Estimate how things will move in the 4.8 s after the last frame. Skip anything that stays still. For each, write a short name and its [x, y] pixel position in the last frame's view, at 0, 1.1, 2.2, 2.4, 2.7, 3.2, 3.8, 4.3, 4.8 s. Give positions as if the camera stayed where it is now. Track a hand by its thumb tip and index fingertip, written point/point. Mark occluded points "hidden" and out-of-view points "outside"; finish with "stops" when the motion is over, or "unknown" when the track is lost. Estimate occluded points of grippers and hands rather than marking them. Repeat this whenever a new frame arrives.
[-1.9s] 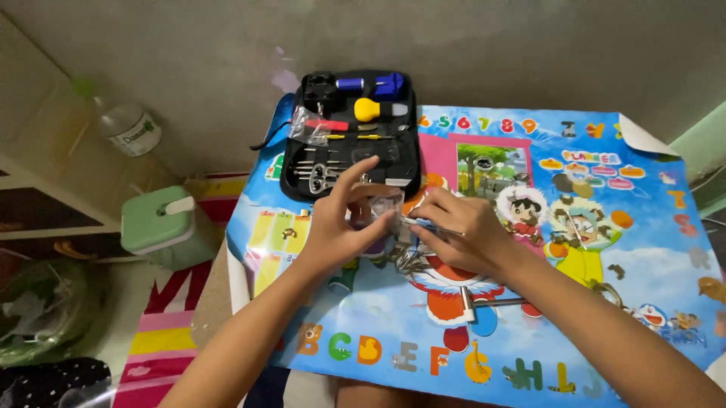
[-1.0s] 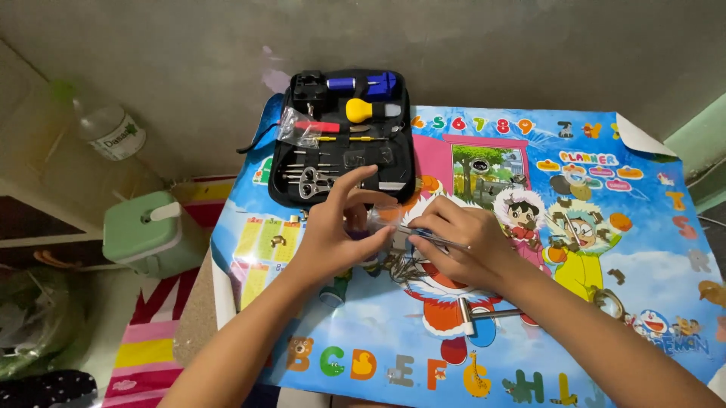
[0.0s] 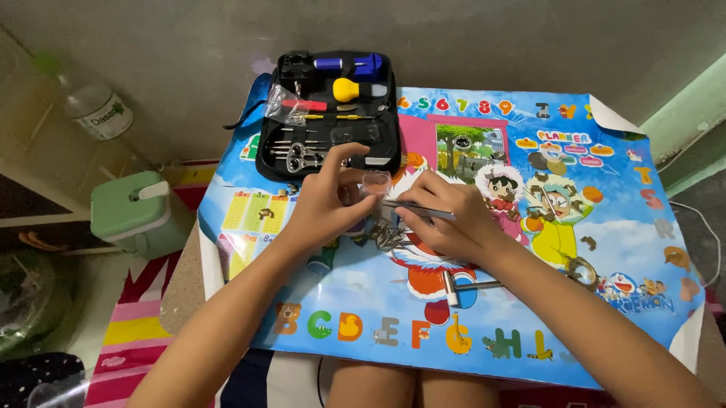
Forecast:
small clear plastic bag: [373, 188] [365, 174] [382, 199] [380, 197] [379, 191] [326, 154] [318, 146] [321, 154] [323, 152]
metal tweezers: [419, 210] [430, 209] [469, 164] [467, 170] [475, 170] [422, 197] [412, 185] [398, 175] [393, 182]
left hand: [375, 198]/[367, 149] [369, 182]/[351, 135] [387, 210]/[382, 159] [384, 208]/[380, 155] [384, 205]/[379, 151] [331, 155]/[306, 117] [322, 148]/[298, 106] [324, 156]/[305, 119] [323, 156]/[305, 117]
right hand: [399, 207]/[404, 207] [406, 207]/[412, 218] [435, 158]/[426, 181] [434, 166]/[424, 184] [440, 163]/[427, 174] [393, 200]/[391, 195] [389, 185]/[404, 196] [386, 174]/[407, 207] [375, 184]/[399, 206]

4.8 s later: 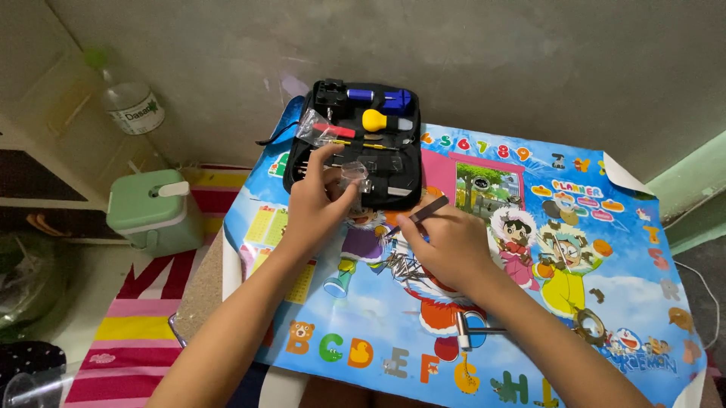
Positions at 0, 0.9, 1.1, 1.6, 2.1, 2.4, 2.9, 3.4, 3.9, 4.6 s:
small clear plastic bag: [354, 180] [357, 184] [357, 183] [358, 184] [377, 211] [383, 215] [359, 192] [367, 199] [369, 198] [381, 212]
metal tweezers: [417, 216] [415, 218] [415, 220] [435, 210] [468, 210] [460, 207] [429, 228] [425, 236] [427, 230] [458, 209]
left hand: [354, 184]/[342, 146] [358, 186]/[348, 149] [359, 185]/[346, 147] [358, 189]/[348, 149] [379, 221]/[380, 170] [389, 221]/[387, 175] [366, 187]/[342, 148] [370, 194]/[347, 152] [372, 196]/[353, 151] [388, 217]/[382, 166]
right hand: [400, 216]/[420, 240] [399, 218]/[419, 242] [398, 218]/[419, 244] [415, 204]/[428, 230] [444, 194]/[441, 221] [430, 192]/[430, 211] [410, 225]/[428, 239] [406, 234]/[418, 239] [411, 227]/[417, 236] [430, 194]/[426, 208]

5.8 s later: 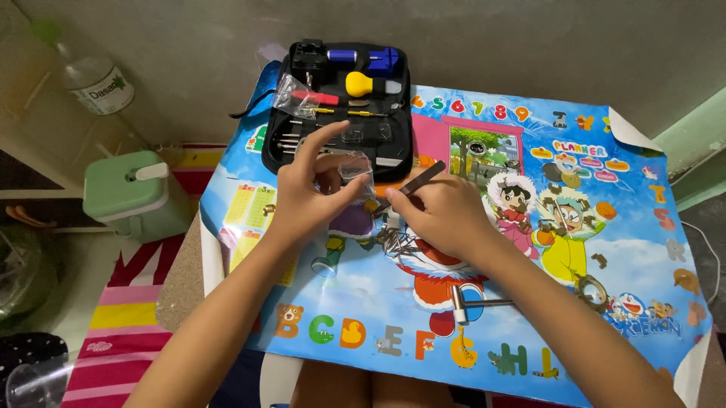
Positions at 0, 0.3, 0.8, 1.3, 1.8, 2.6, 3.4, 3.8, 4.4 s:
small clear plastic bag: [356, 175] [355, 174] [355, 177] [352, 172] [352, 174] [364, 191] [362, 183] [363, 183] [368, 194]
metal tweezers: [412, 186] [397, 197] [392, 205] [407, 192] [428, 175] [453, 169] [427, 202] [428, 199] [453, 188]
left hand: [366, 178]/[350, 123] [366, 176]/[350, 123] [365, 176]/[349, 124] [362, 171]/[345, 123] [360, 172]/[346, 126] [374, 193]/[370, 145] [372, 184]/[362, 137] [373, 183]/[362, 136] [381, 195]/[377, 149]
right hand: [391, 190]/[407, 211] [375, 196]/[405, 217] [379, 201]/[396, 218] [391, 195]/[413, 221] [411, 175]/[425, 208] [426, 154]/[417, 192] [409, 196]/[433, 214] [411, 192]/[427, 210] [423, 174]/[421, 195]

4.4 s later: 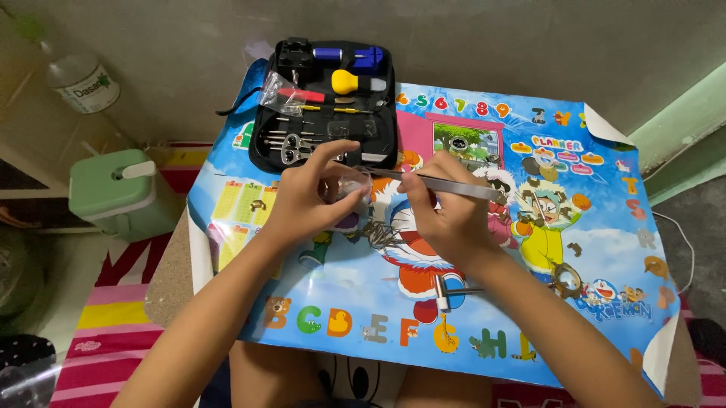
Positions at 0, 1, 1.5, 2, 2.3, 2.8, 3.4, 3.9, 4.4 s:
small clear plastic bag: [353, 190] [339, 174] [338, 174] [338, 172] [352, 187] [350, 189] [338, 170] stops
metal tweezers: [433, 184] [377, 201] [385, 193] [421, 162] [436, 154] [417, 174] [415, 199] [392, 209] [397, 212]
left hand: [365, 192]/[360, 147] [349, 174]/[337, 136] [347, 174]/[337, 135] [348, 175]/[338, 135] [359, 190]/[357, 148] [361, 191]/[354, 148] [346, 176]/[333, 134] [345, 170]/[329, 122] [347, 172]/[331, 123]
right hand: [404, 170]/[403, 191] [357, 198]/[381, 221] [366, 193]/[390, 216] [395, 161]/[419, 187] [410, 140]/[418, 186] [387, 159]/[400, 196] [387, 191]/[416, 219] [363, 211]/[393, 222] [372, 214]/[401, 225]

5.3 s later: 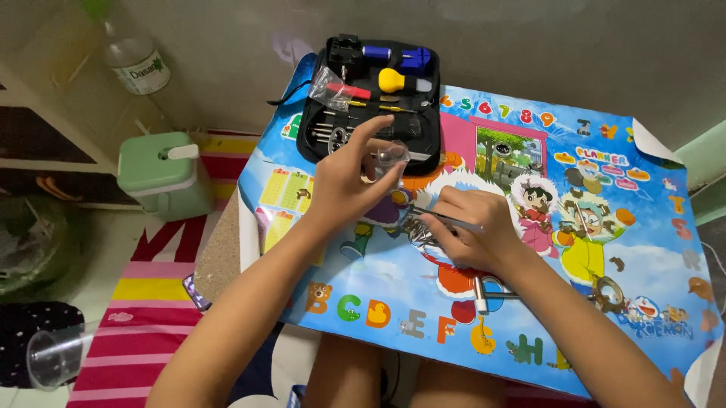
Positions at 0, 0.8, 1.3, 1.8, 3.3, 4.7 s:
small clear plastic bag: [390, 160] [405, 175] [404, 170] [405, 170] [403, 166] [402, 173]
metal tweezers: [447, 220] [462, 225] [463, 226] [467, 227] [473, 217] [482, 228]
left hand: [400, 162]/[392, 114] [412, 177]/[413, 130] [412, 172]/[413, 125] [410, 169]/[406, 127] [411, 161]/[408, 121] [404, 176]/[412, 138]
right hand: [423, 210]/[446, 229] [429, 211]/[457, 241] [430, 210]/[462, 241] [435, 211]/[467, 242] [448, 201]/[471, 236] [460, 229]/[491, 238]

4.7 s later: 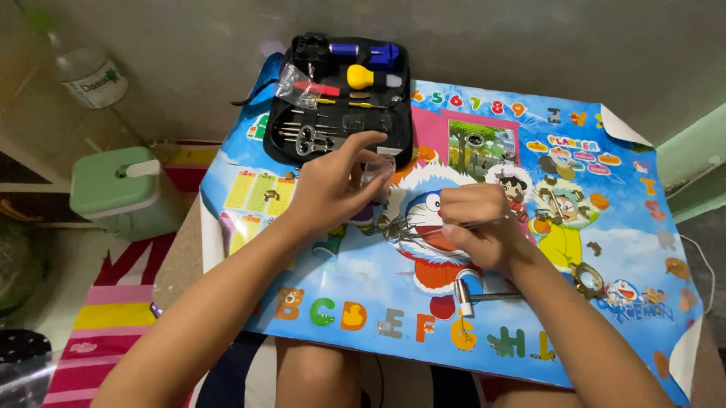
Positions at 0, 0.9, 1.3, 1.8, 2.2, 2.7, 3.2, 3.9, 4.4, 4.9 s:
small clear plastic bag: [377, 173] [380, 170] [380, 172] [394, 180] stops
metal tweezers: [461, 224] [466, 224] [461, 222] [498, 188] [486, 206] [452, 228] [504, 186] [501, 179] [481, 210] [459, 211]
left hand: [380, 177]/[384, 137] [385, 170]/[385, 130] [385, 170]/[385, 130] [397, 183]/[402, 142] [397, 183]/[400, 143] [396, 179]/[399, 141] [398, 182]/[401, 144] [403, 191]/[407, 148] [399, 187]/[402, 144] [398, 186]/[402, 143]
right hand: [437, 226]/[471, 234] [448, 213]/[484, 239] [444, 217]/[466, 243] [478, 174]/[477, 221] [460, 194]/[468, 233] [430, 220]/[459, 250] [477, 175]/[476, 222] [495, 160]/[470, 204] [455, 199]/[477, 232] [444, 204]/[459, 231]

